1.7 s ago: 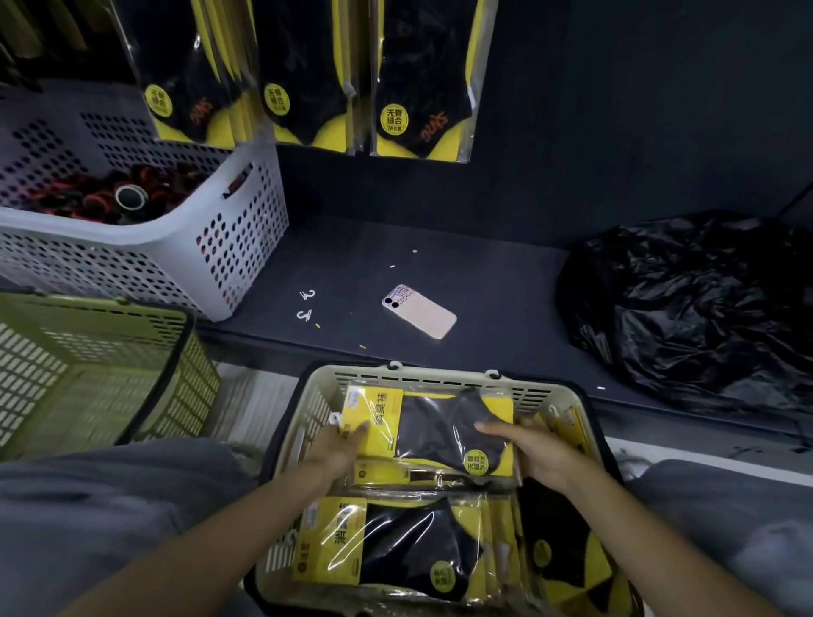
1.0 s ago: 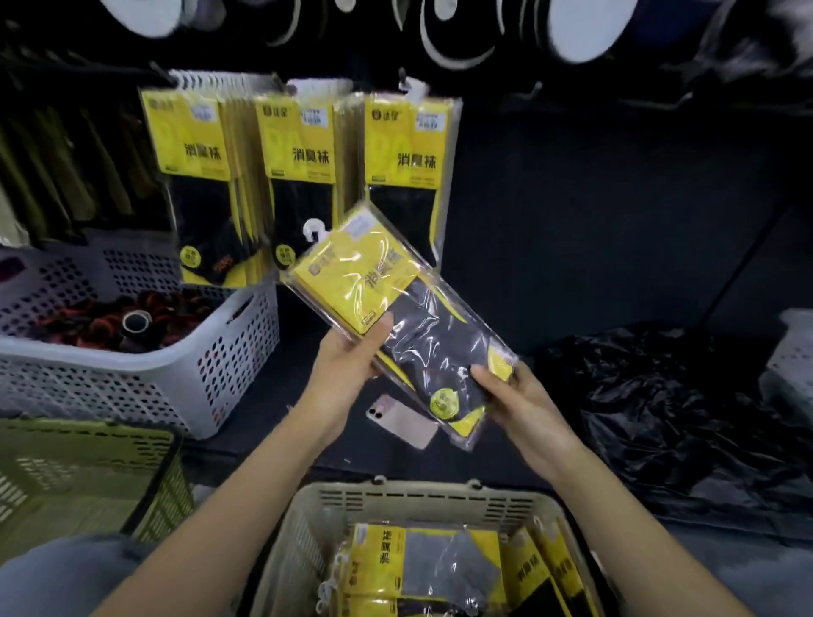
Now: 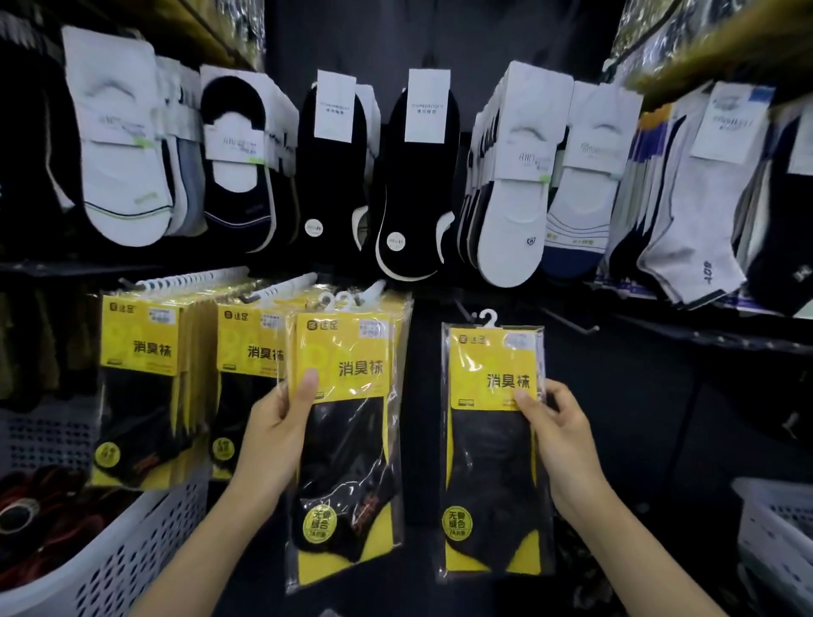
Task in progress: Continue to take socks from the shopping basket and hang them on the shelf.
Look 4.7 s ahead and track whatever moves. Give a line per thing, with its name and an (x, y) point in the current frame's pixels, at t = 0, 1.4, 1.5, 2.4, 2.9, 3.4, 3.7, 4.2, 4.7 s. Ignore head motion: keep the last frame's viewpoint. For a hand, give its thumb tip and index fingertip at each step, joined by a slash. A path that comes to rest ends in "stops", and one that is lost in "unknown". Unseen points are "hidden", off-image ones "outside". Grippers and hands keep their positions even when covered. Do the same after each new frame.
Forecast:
plain dark sock pack: (493, 448) (468, 335) (468, 335) hidden hidden hidden hidden hidden hidden
black sock pack with red logo: (346, 439) (466, 462) (480, 450) (480, 376) hidden hidden hidden hidden hidden
black sock pack with red logo: hidden (393, 460) (384, 452) (416, 465) (469, 438) (455, 401) stops
left hand: (311, 375)/(324, 390) (374, 403)/(390, 402) (354, 393)/(370, 397) (397, 407)/(418, 402) (447, 401)/(422, 361) (425, 456)/(408, 431) outside outside outside
right hand: (514, 389)/(515, 383) (493, 439)/(490, 439) (507, 424)/(507, 420) (459, 432)/(443, 428) (483, 400)/(478, 397) (491, 467)/(494, 465) outside outside outside

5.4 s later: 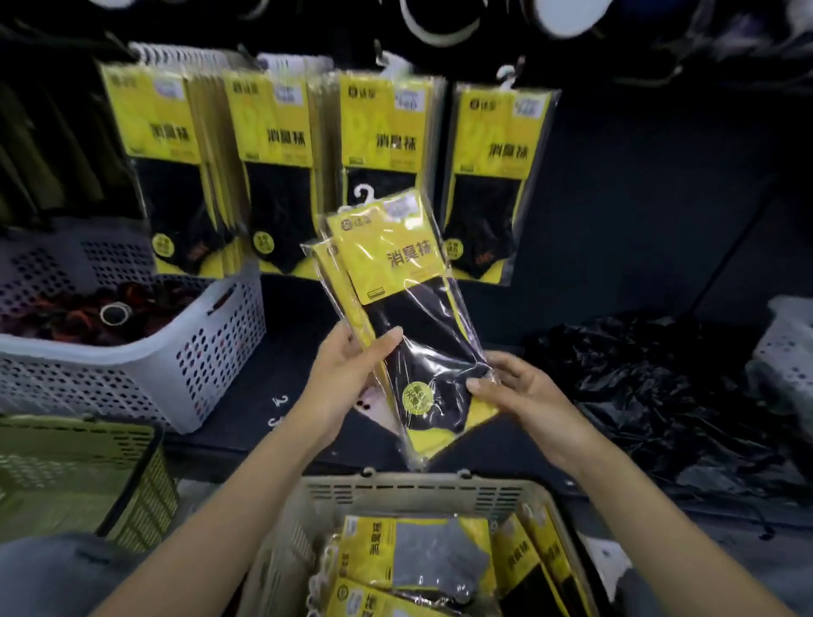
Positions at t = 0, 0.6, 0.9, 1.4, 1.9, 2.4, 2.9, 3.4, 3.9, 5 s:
plain black sock pack: (409, 324) (480, 225) (517, 229) (493, 207) (502, 168) (502, 168) hidden hidden hidden hidden
plain gray sock pack: (348, 295) (456, 44) (445, 90) (377, 99) (413, 75) outside (499, 75) (489, 21) (489, 21) hidden
gray sock pack with dark logo: hidden (391, 281) (367, 250) (312, 219) (360, 255) (395, 248) (381, 248) (406, 265) (494, 255) (480, 216)
left hand: (399, 335)/(391, 320) (428, 202)/(432, 227) (396, 179)/(379, 227) (331, 146)/(312, 195) (384, 180)/(386, 214) (385, 175)/(399, 202) (361, 168)/(366, 208) (396, 195)/(407, 219) (488, 195)/(480, 173) (455, 263)/(432, 238)
right hand: (472, 385)/(465, 356) (503, 202)/(489, 198) (543, 202)/(529, 193) (516, 179)/(503, 181) (507, 196)/(497, 201) (527, 210)/(519, 222) (521, 177)/(509, 183) (516, 219)/(515, 228) (537, 191)/(529, 209) (511, 274)/(520, 273)

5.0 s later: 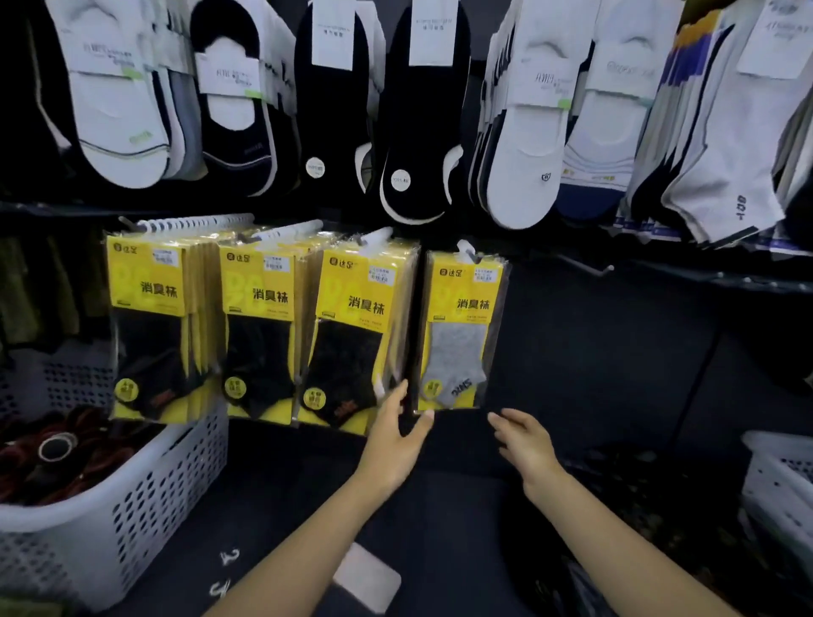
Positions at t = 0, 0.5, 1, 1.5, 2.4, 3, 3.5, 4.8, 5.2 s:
white sock pack with yellow emblem: hidden outside outside outside (399, 567) (460, 393) (486, 376) (448, 286) (448, 286)
black sock pack with red logo: hidden hidden hidden hidden (323, 544) (390, 364) (355, 355) (482, 407) (479, 360)
gray sock pack with dark logo: hidden hidden hidden hidden hidden hidden hidden (386, 413) (354, 394)
black sock pack with red logo: hidden hidden hidden hidden hidden hidden hidden (335, 364) (297, 348)
left hand: (431, 406)/(408, 376) outside outside outside (344, 591)/(348, 567) (407, 378)/(392, 347) (339, 342)/(329, 351) (371, 365)/(377, 382) (335, 348)/(333, 357)
right hand: (488, 414)/(496, 411) outside outside outside outside (485, 345)/(472, 333) (506, 319)/(493, 319) (509, 370)/(498, 364) (494, 322)/(486, 316)

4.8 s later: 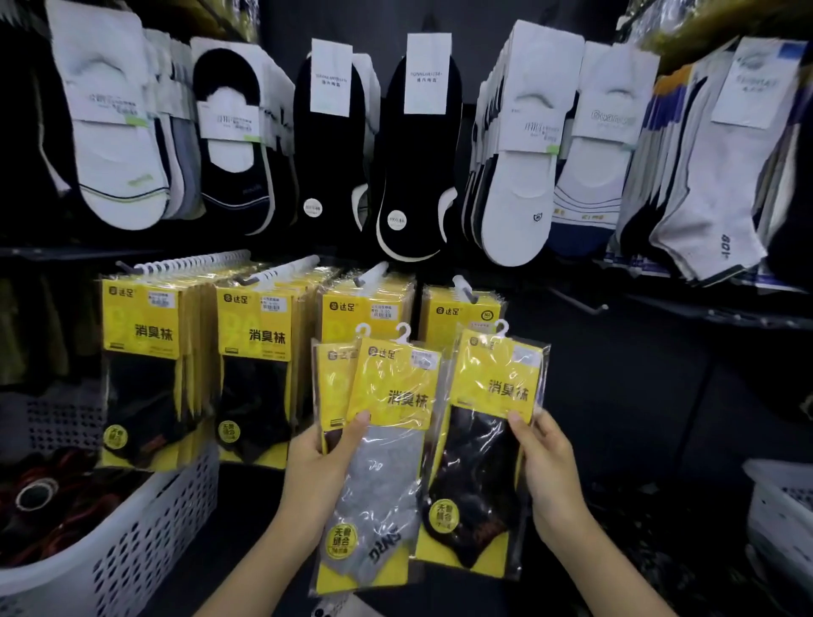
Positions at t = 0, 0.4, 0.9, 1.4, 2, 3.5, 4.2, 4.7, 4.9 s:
black sock pack with red logo: (483, 452) (477, 402) (463, 379) (463, 379) hidden hidden hidden hidden hidden
gray sock pack with dark logo: (385, 464) (352, 444) (370, 459) (442, 470) (466, 394) hidden hidden hidden hidden
black sock pack with red logo: (333, 413) (294, 397) (313, 409) (357, 460) (341, 445) (466, 384) (451, 366) stops
left hand: (369, 414)/(375, 430) (333, 396)/(330, 404) (356, 410)/(350, 420) (346, 406)/(361, 409) (315, 391)/(334, 399) (463, 365)/(421, 333) (451, 455)/(418, 425) outside outside
right hand: (508, 413)/(497, 407) (491, 363)/(484, 358) (493, 414)/(497, 420) (471, 415)/(460, 411) (484, 354)/(481, 370) (477, 349)/(472, 358) (498, 460)/(498, 456) outside outside

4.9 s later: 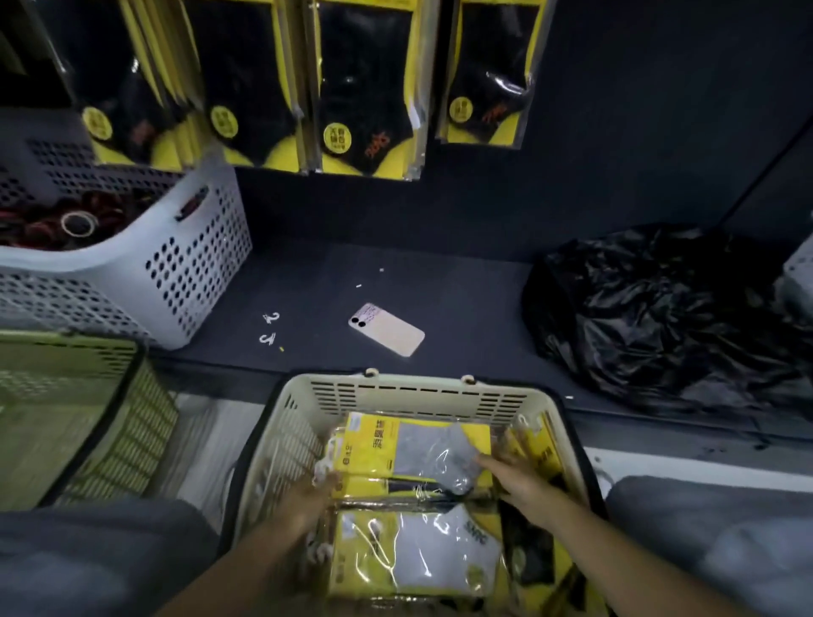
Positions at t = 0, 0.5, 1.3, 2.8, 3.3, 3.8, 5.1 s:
plain gray sock pack: (413, 453) (410, 449) (437, 230) (502, 15) (502, 15) (502, 15) hidden
black sock pack with red logo: hidden hidden (344, 164) outside (433, 48) outside outside
plain dark sock pack: hidden hidden hidden hidden (367, 83) (378, 114) (516, 117)
left hand: (338, 474)/(337, 489) (345, 444)/(336, 462) (411, 182)/(395, 163) outside outside/(386, 52) outside outside
right hand: (468, 456)/(468, 451) (448, 468)/(441, 463) (492, 188)/(488, 176) (552, 24)/(543, 38) outside outside outside

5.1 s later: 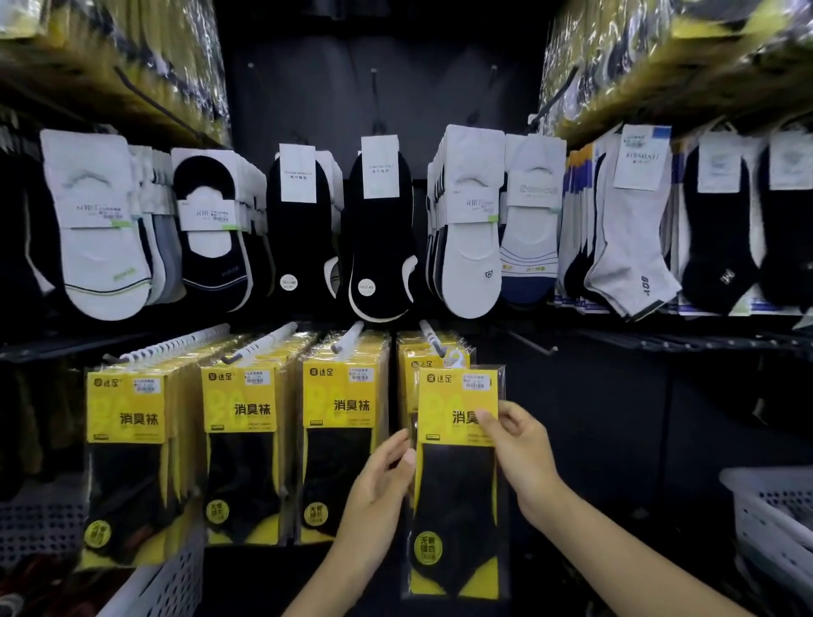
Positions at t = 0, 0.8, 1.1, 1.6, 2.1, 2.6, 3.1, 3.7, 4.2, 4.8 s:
plain dark sock pack: (456, 481) (436, 413) (434, 431) stops
white sock pack with green logo: hidden hidden hidden outside outside outside outside outside (469, 616) (480, 490)
plain black sock pack: hidden hidden hidden hidden hidden outside outside outside outside (358, 505)
left hand: (413, 452)/(409, 425) (422, 410)/(401, 393) (434, 588)/(419, 568) outside outside outside outside outside (416, 573)/(402, 550) (346, 451)/(353, 433)
right hand: (477, 409)/(472, 405) (459, 405)/(464, 412) (473, 569)/(476, 569) outside outside outside outside outside (465, 548)/(467, 548) (494, 428)/(481, 422)

